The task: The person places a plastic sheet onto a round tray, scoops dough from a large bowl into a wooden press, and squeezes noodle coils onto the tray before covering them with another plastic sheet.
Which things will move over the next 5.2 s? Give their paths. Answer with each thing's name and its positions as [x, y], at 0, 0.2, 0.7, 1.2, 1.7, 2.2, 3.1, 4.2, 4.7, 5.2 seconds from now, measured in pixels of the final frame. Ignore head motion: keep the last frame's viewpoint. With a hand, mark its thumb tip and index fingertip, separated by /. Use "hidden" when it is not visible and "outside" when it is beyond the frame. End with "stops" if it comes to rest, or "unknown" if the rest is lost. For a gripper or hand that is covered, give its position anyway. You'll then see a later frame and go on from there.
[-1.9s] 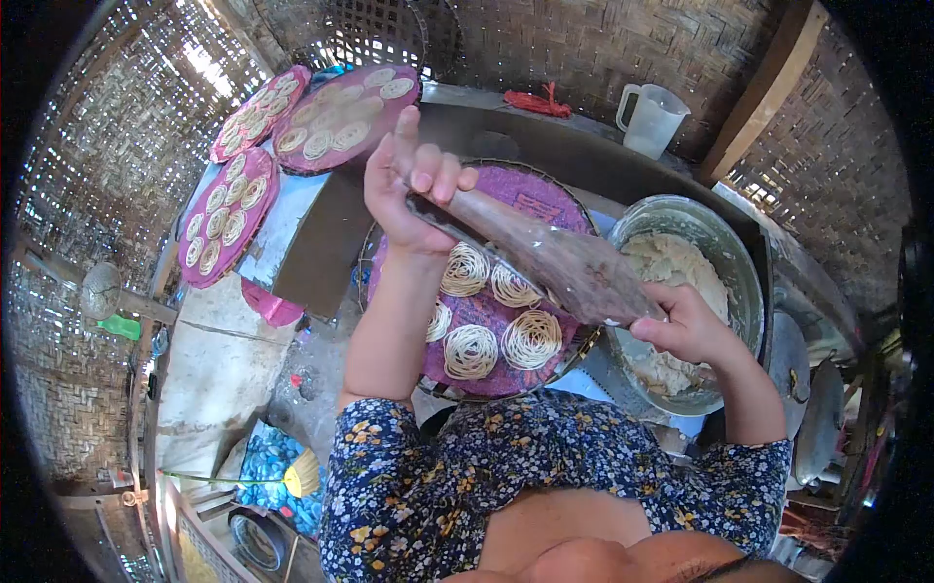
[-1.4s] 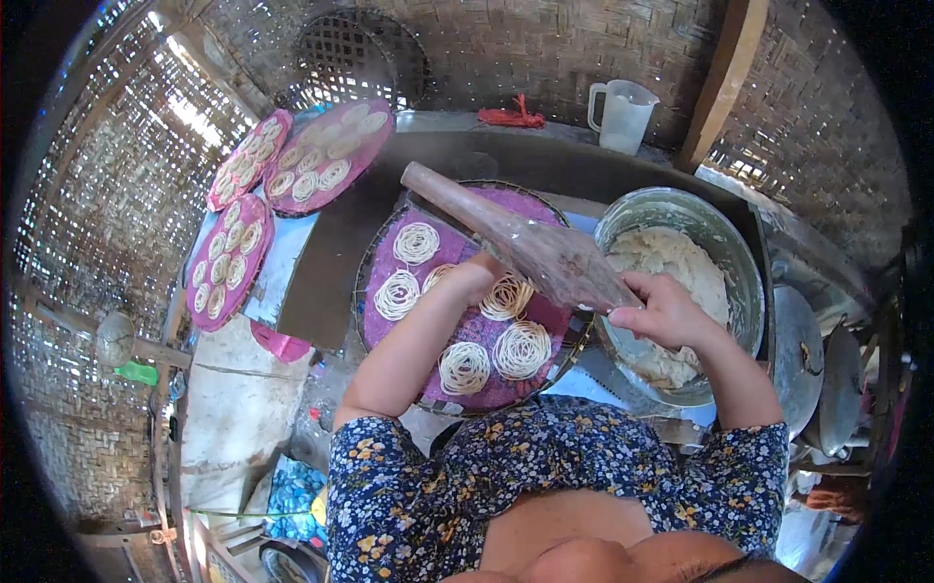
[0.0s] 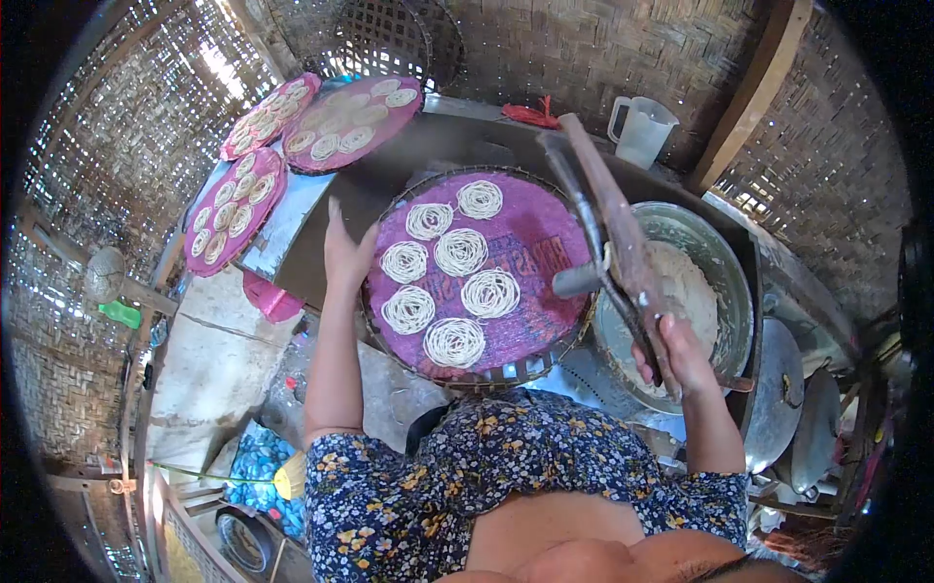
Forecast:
wooden press half with white plunger: [630, 259] [597, 267] [570, 276] [567, 287] [573, 292] [624, 313] [646, 271] [774, 304] [780, 410] [775, 413]
wooden press half with metal barrel: [601, 277] [569, 292] [547, 297] [534, 300] [532, 299] [593, 329] [615, 266] [670, 209] [657, 309] [681, 312]
left hand: [368, 229]/[327, 194] [404, 126]/[484, 119] [424, 154]/[478, 132] [370, 137]/[439, 114] [344, 125]/[414, 107] [469, 138]/[526, 151] [569, 281]/[562, 269] [687, 322]/[695, 297] [641, 316]/[639, 297] [663, 323]/[670, 304]
right hand: [669, 311]/[641, 341] [653, 320]/[623, 364] [620, 309]/[618, 345] [632, 338]/[631, 351] [631, 347]/[627, 323] [661, 367]/[663, 356] [677, 336]/[673, 323] [734, 336]/[793, 302] [799, 384]/[833, 344] [798, 378]/[822, 352]

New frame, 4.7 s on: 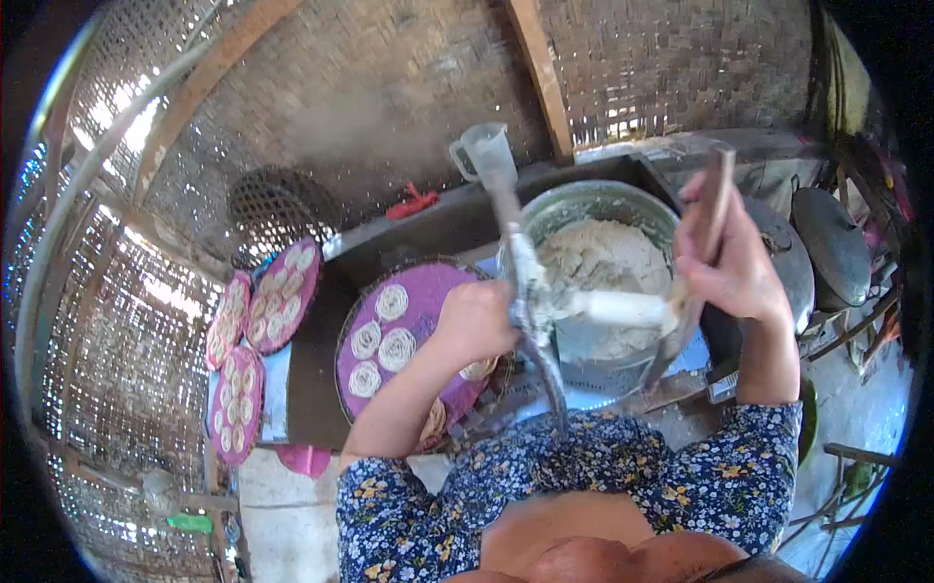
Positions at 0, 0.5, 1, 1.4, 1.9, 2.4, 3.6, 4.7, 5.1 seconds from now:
wooden press half with white plunger: [683, 299] [682, 306] [680, 268] [603, 244] [515, 327] [496, 346] [548, 334] [533, 342] [522, 340]
wooden press half with metal barrel: [525, 303] [554, 288] [558, 291] [453, 284] [364, 320] [374, 341] [528, 292] [524, 269] [481, 258]
wooden dough spatula: hidden hidden hidden hidden [688, 300] [658, 325] [625, 210] [605, 233] [615, 210]
left hand: [514, 319]/[504, 305] [543, 308]/[538, 290] [535, 316]/[533, 301] [518, 268]/[498, 226] [409, 343]/[401, 288] [428, 363]/[403, 312] [534, 303]/[525, 275] [528, 272]/[515, 256] [508, 283]/[498, 250]
right hand: [685, 259]/[691, 188] [681, 254]/[689, 207] [682, 208]/[709, 184] [692, 240]/[685, 234] [677, 308]/[682, 306] [643, 332]/[651, 329] [637, 228]/[632, 195] [594, 251]/[594, 246] [639, 217]/[641, 199]

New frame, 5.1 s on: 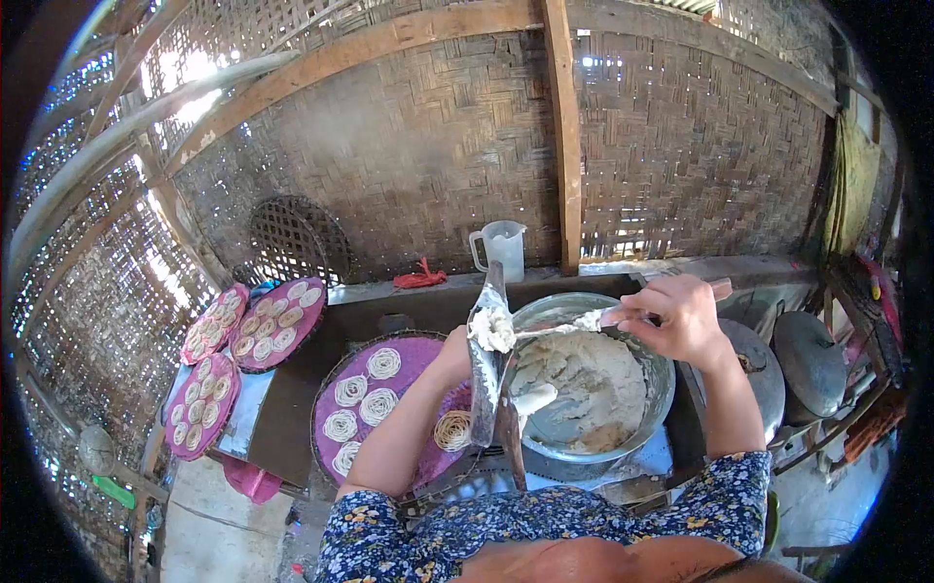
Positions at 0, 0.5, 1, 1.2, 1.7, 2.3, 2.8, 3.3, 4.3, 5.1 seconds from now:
wooden press half with white plunger: [509, 415] [509, 420] [538, 400] [531, 400] [525, 404] [506, 390] [474, 391] [516, 344] [540, 322] [328, 395]
wooden press half with metal barrel: [489, 338] [520, 352] [508, 326] [500, 329] [496, 327] [421, 299] [388, 314] [395, 295] [527, 368] [220, 439]
wooden dough spatula: [613, 315] [644, 313] [564, 344] [573, 331] [578, 335] [621, 322] [553, 389] [579, 381] [576, 374] [615, 414]
left hand: [508, 364]/[504, 334] [530, 362]/[518, 348] [512, 324]/[515, 308] [512, 328]/[511, 313] [510, 325]/[515, 318] [454, 327]/[463, 307] [392, 332]/[405, 317] [435, 302]/[433, 284] [527, 379]/[519, 341] [241, 425]/[228, 407]
right hand: [632, 323]/[636, 308] [576, 354]/[575, 349] [575, 357]/[584, 346] [590, 346]/[598, 342] [589, 351]/[599, 343] [633, 345]/[635, 338] [566, 397]/[572, 386] [600, 397]/[602, 396] [591, 399]/[594, 401] [516, 376]/[516, 373]

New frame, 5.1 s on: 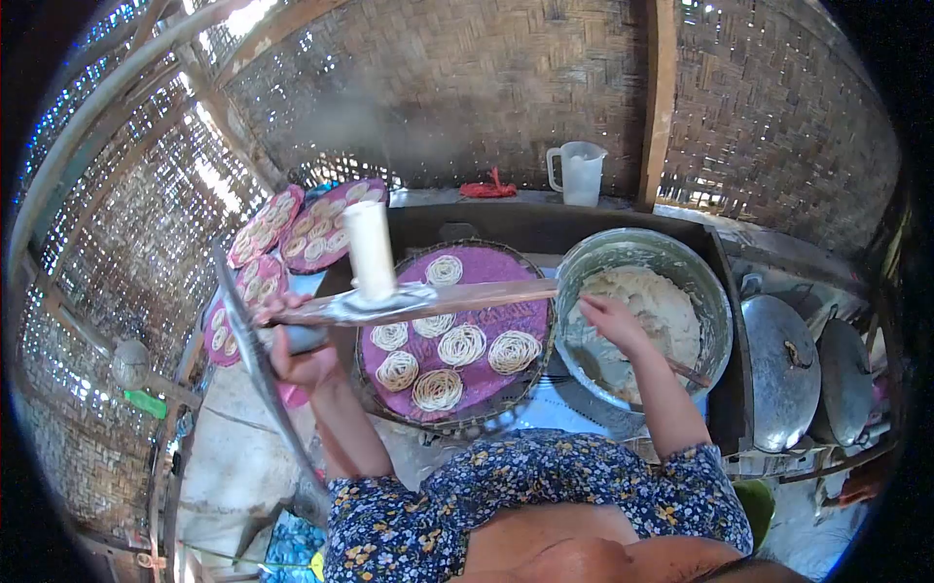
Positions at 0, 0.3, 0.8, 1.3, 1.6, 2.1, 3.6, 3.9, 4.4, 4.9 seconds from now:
wooden press half with white plunger: [382, 303] [300, 373] [277, 396] [482, 345] [534, 274] [476, 278] [456, 290] [476, 292] [477, 303] [533, 303]
wooden press half with metal barrel: [255, 350] [214, 425] [207, 444] [330, 313] [433, 332] [468, 303] [428, 299] [446, 300] [444, 309] [486, 297]
left hand: [281, 333]/[268, 314] [224, 415]/[210, 398] [214, 439]/[204, 427] [346, 295]/[348, 222] [447, 349]/[452, 305] [479, 328]/[474, 303] [322, 229]/[343, 235] [342, 233]/[362, 245] [335, 240]/[355, 256] [516, 270]/[539, 286]
right hand: [581, 307]/[581, 303] [548, 303]/[550, 312] [532, 410]/[523, 415] [568, 309]/[468, 378] [520, 334]/[541, 223] [490, 359]/[471, 287] [539, 342]/[538, 328] [565, 353]/[561, 326] [561, 369]/[552, 335] [579, 364]/[573, 324]

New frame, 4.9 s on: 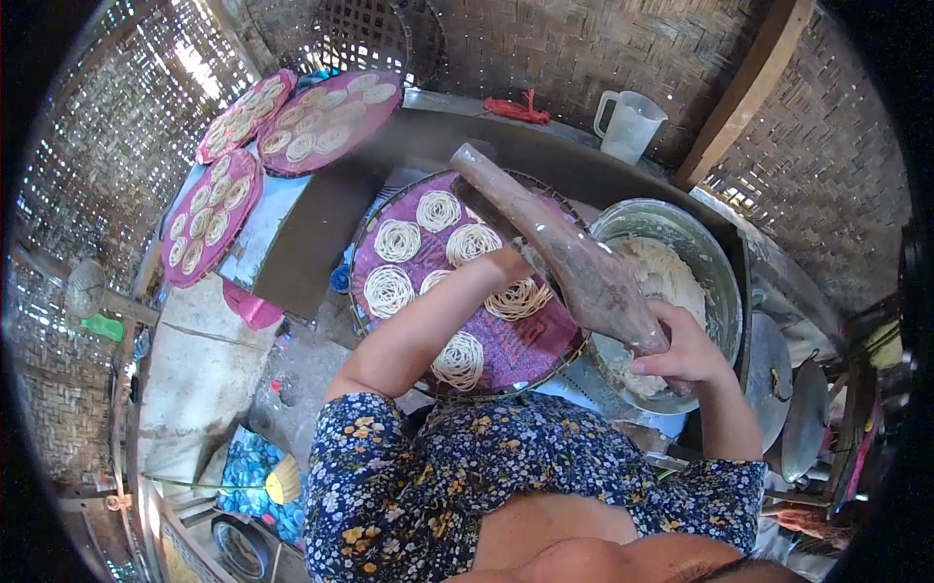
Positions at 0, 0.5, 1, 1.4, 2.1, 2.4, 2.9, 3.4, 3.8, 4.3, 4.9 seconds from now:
wooden press half with white plunger: [591, 280] [620, 250] [621, 252] [612, 249] [626, 264] [628, 239] [642, 284] [639, 266] [657, 238] [586, 294] [556, 323]
wooden press half with metal barrel: [534, 257] [571, 215] [572, 248] [577, 264] [581, 267] [586, 247] [596, 273] [596, 248] [622, 232] [554, 315] [515, 329]
left hand: [567, 226]/[581, 248] [540, 253]/[536, 254] [424, 103]/[509, 95] [468, 113]/[524, 100] [439, 100]/[504, 94] [430, 69]/[498, 54] [476, 107]/[552, 99] [598, 243]/[603, 253] [581, 259]/[571, 249] [436, 138]/[511, 120] [373, 182]/[444, 156]
right hand: [636, 373]/[626, 314] [644, 339]/[639, 292] [656, 348]/[632, 312] [651, 293]/[634, 316] [663, 333]/[652, 325] [664, 317]/[655, 283] [673, 358]/[663, 330] [669, 340]/[663, 315] [675, 313]/[667, 310] [642, 335]/[613, 375] [614, 370]/[616, 382]

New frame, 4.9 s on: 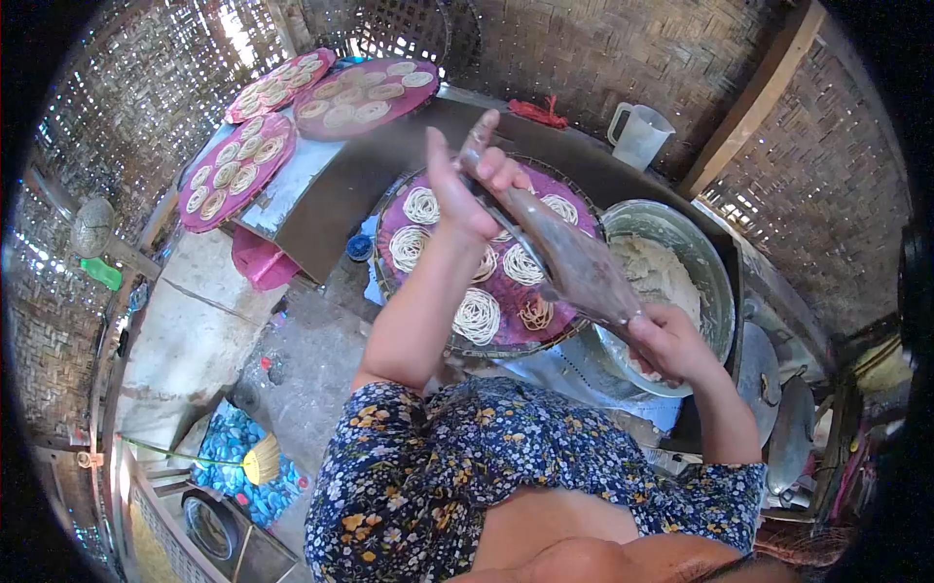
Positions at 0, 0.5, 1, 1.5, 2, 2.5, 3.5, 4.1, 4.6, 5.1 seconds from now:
wooden press half with white plunger: [581, 268] [586, 265] [618, 298] [631, 279] [665, 267] [646, 384] [556, 375] [572, 387] [566, 387] [561, 384]
wooden press half with metal barrel: [543, 271] [544, 266] [584, 303] [598, 273] [633, 264] [619, 367] [564, 365] [573, 374] [569, 375] [565, 372]
left hand: [430, 130]/[496, 117] [406, 106]/[482, 94] [482, 133]/[554, 135] [584, 253]/[594, 268] [544, 293]/[540, 264] [357, 261]/[358, 259] [435, 169]/[435, 146] [482, 157]/[486, 134] [495, 147]/[498, 120] [437, 127]/[442, 126]
right hand: [629, 321]/[627, 341] [633, 328]/[624, 316] [653, 358]/[650, 350] [667, 344]/[654, 336] [685, 335]/[671, 332] [667, 458]/[658, 425] [585, 409]/[604, 385] [605, 427]/[623, 413] [605, 426]/[617, 413] [597, 415]/[606, 400]

